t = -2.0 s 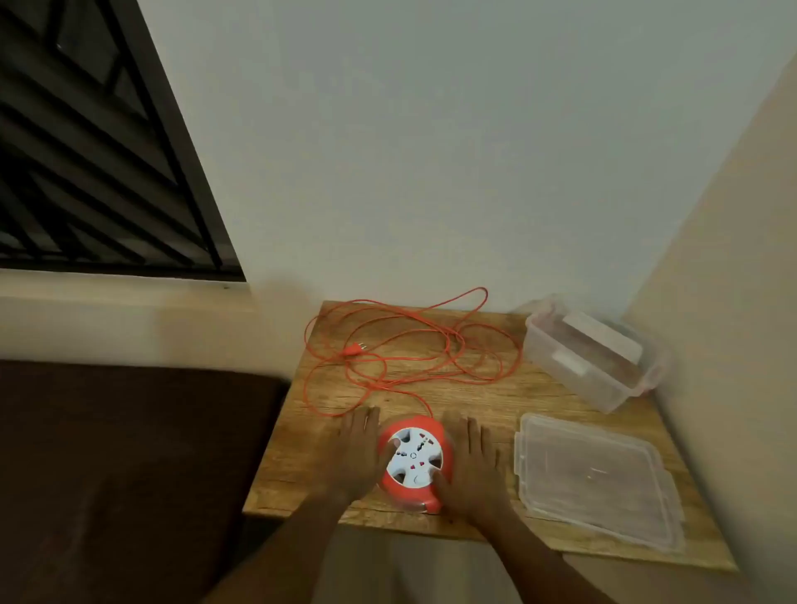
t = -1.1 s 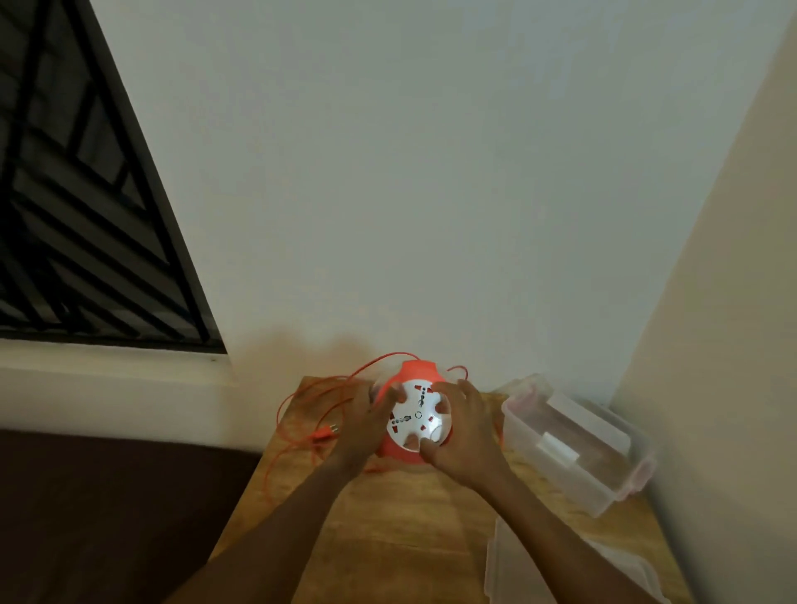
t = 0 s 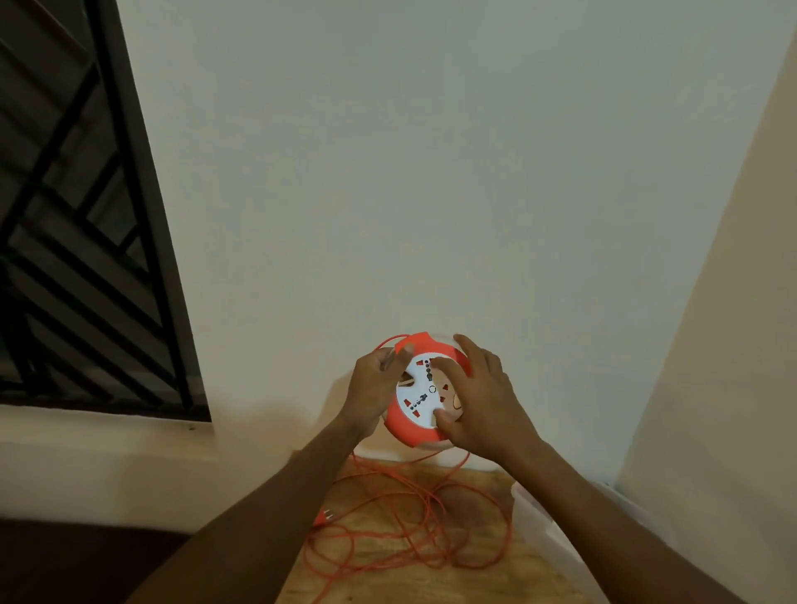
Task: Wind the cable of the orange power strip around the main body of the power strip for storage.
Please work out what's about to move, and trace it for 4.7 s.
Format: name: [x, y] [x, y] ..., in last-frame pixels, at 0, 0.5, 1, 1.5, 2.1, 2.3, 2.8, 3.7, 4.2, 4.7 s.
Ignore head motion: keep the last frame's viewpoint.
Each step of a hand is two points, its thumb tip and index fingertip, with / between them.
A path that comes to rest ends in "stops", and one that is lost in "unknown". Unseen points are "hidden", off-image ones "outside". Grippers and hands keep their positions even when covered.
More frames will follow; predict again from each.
orange and white round power strip with cable: [427, 390] [411, 402] [416, 391] [431, 388] [427, 414] [422, 420] [421, 415] [421, 467] [422, 501] [419, 531]
left hand: [407, 344]/[411, 352] [404, 349]/[409, 354] [398, 342]/[402, 344] [403, 344]/[407, 356] [408, 363]/[416, 363] [410, 367]/[418, 371] [407, 364]/[416, 364] [405, 414]/[418, 427] [424, 441]/[430, 453] [431, 463]/[436, 482]
right hand: [432, 418]/[435, 363] [445, 435]/[409, 423] [438, 414]/[398, 378] [418, 386]/[439, 361] [469, 450]/[437, 441] [458, 458]/[425, 450] [443, 441]/[399, 397] [453, 501]/[431, 470] [450, 537]/[422, 530] [437, 553]/[391, 535]

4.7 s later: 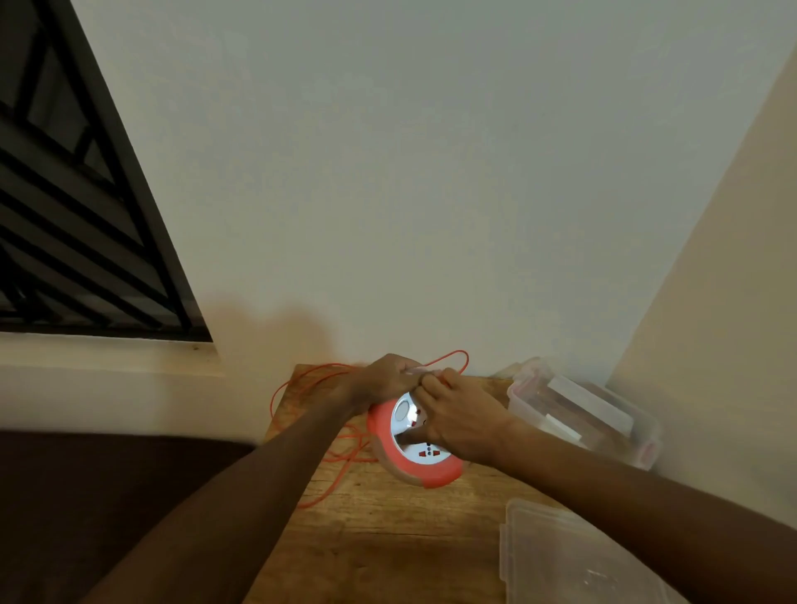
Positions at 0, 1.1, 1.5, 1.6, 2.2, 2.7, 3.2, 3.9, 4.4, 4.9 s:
orange and white round power strip with cable: [420, 427] [425, 396] [422, 400] [424, 405] [425, 391] [428, 379] [422, 386] [416, 404] [426, 390] [430, 368]
left hand: [431, 368]/[436, 385] [409, 353]/[422, 362] [410, 354]/[411, 369] [416, 355]/[418, 372] [414, 349]/[416, 365] [416, 338]/[413, 361] [411, 343]/[413, 365] [411, 355]/[419, 372] [421, 345]/[424, 363] [417, 329]/[413, 353]
right hand: [437, 445]/[393, 432] [444, 427]/[417, 413] unknown

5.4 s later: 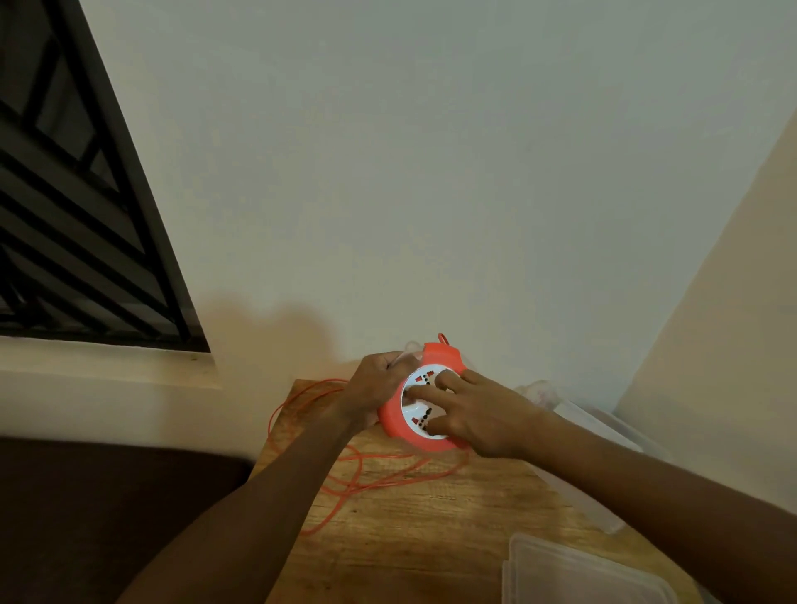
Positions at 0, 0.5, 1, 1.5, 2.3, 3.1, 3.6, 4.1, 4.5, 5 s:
orange and white round power strip with cable: [426, 400] [424, 405] [430, 400] [424, 406] [436, 386] [425, 390] [425, 394] [417, 396] stops
left hand: [417, 353]/[421, 375] [416, 356]/[422, 373] [417, 353]/[414, 381] [415, 359]/[419, 379] [424, 343]/[427, 362] [412, 340]/[417, 360] [416, 351]/[420, 363] [404, 353]/[400, 382] [411, 355]/[416, 373] [408, 350]/[414, 362]
right hand: [457, 429]/[435, 427] [440, 422]/[399, 396] [437, 427]/[431, 371] [449, 434]/[408, 412] [421, 405]/[430, 368] [456, 423]/[423, 415] [429, 430]/[411, 370] [407, 434]/[422, 382] [444, 432]/[432, 431] [425, 424]/[389, 400]

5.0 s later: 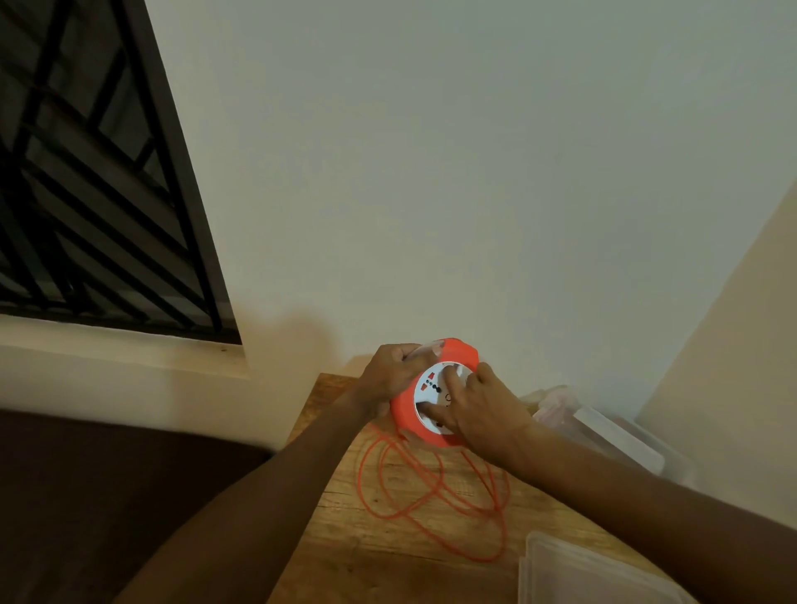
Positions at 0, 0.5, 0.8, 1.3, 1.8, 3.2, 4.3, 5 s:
orange and white round power strip with cable: [440, 395] [447, 383] [444, 382] [440, 393] [434, 386] [430, 372] [433, 378] [433, 356]
left hand: [435, 345]/[441, 357] [438, 340]/[436, 359] [427, 338]/[430, 367] [440, 346]/[438, 365] [424, 341]/[425, 359] [420, 326]/[417, 350] [431, 328]/[433, 348] [411, 315]/[419, 322]
right hand: [450, 417]/[416, 392] [437, 406]/[451, 356] [440, 381]/[458, 363] [467, 427]/[441, 418] [442, 416]/[421, 366] [423, 391]/[415, 342] [448, 403]/[418, 390] [442, 373]/[436, 342]

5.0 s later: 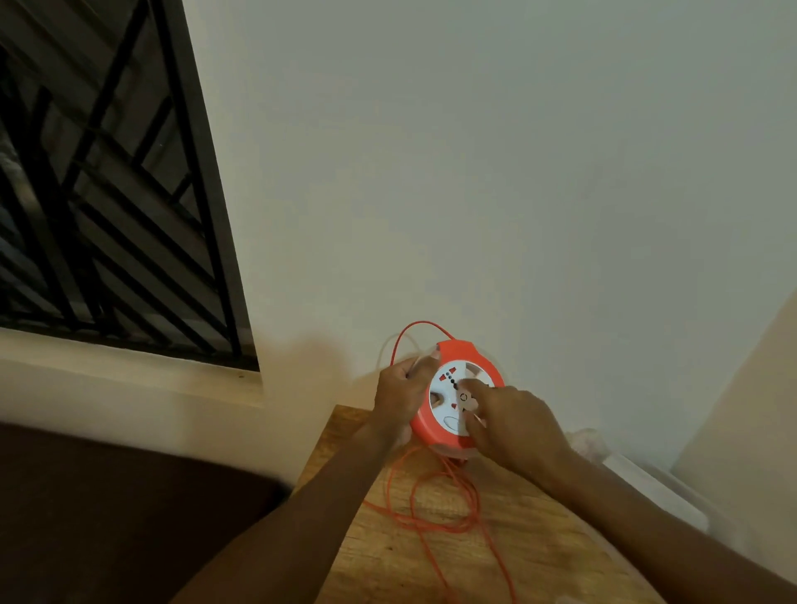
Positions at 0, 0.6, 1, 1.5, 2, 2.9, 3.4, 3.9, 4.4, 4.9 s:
orange and white round power strip with cable: [457, 397] [461, 413] [462, 395] [452, 405] [446, 425] [453, 453] [458, 434] [451, 449] [447, 458] [442, 439]
left hand: [435, 353]/[442, 360] [453, 358]/[457, 373] [448, 342]/[455, 356] [434, 356]/[440, 380] [438, 372]/[441, 397] [455, 397]/[446, 422] [456, 382]/[447, 403] [449, 397]/[428, 428] [456, 401]/[454, 421] [428, 394]/[431, 415]
right hand: [466, 416]/[460, 383] [493, 454]/[461, 436] [456, 426]/[436, 383] [461, 422]/[451, 380] [479, 476]/[455, 462] [465, 475]/[428, 454] [464, 465]/[442, 412] [467, 481]/[467, 438] [463, 488]/[446, 480] [438, 443]/[434, 413]

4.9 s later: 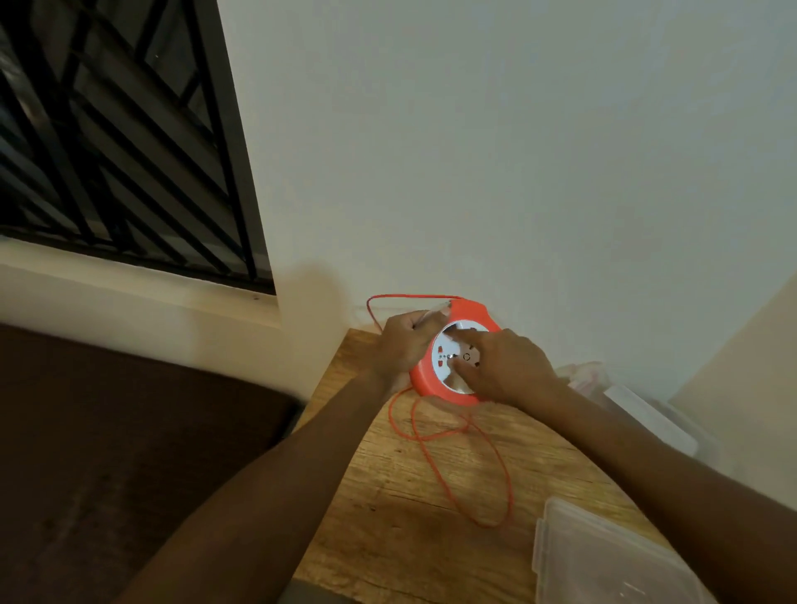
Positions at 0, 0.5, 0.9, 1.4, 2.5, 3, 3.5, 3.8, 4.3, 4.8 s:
orange and white round power strip with cable: [457, 354] [443, 357] [430, 363] [437, 381] [448, 364] [452, 353] [461, 341] [454, 360] [448, 378] [467, 335]
left hand: [445, 312]/[447, 333] [433, 314]/[436, 328] [429, 314]/[432, 330] [441, 330]/[443, 346] [448, 316]/[450, 336] [447, 309]/[451, 329] [441, 300]/[449, 317] [448, 314]/[451, 325] [450, 327]/[454, 336] [448, 298]/[453, 314]
right hand: [454, 356]/[450, 330] [471, 386]/[446, 371] [464, 395]/[441, 391] [443, 387]/[407, 377] [478, 392]/[444, 390] [451, 369]/[429, 335] [460, 350]/[470, 325] [496, 402]/[464, 389] [464, 389]/[424, 369] [469, 320]/[480, 321]

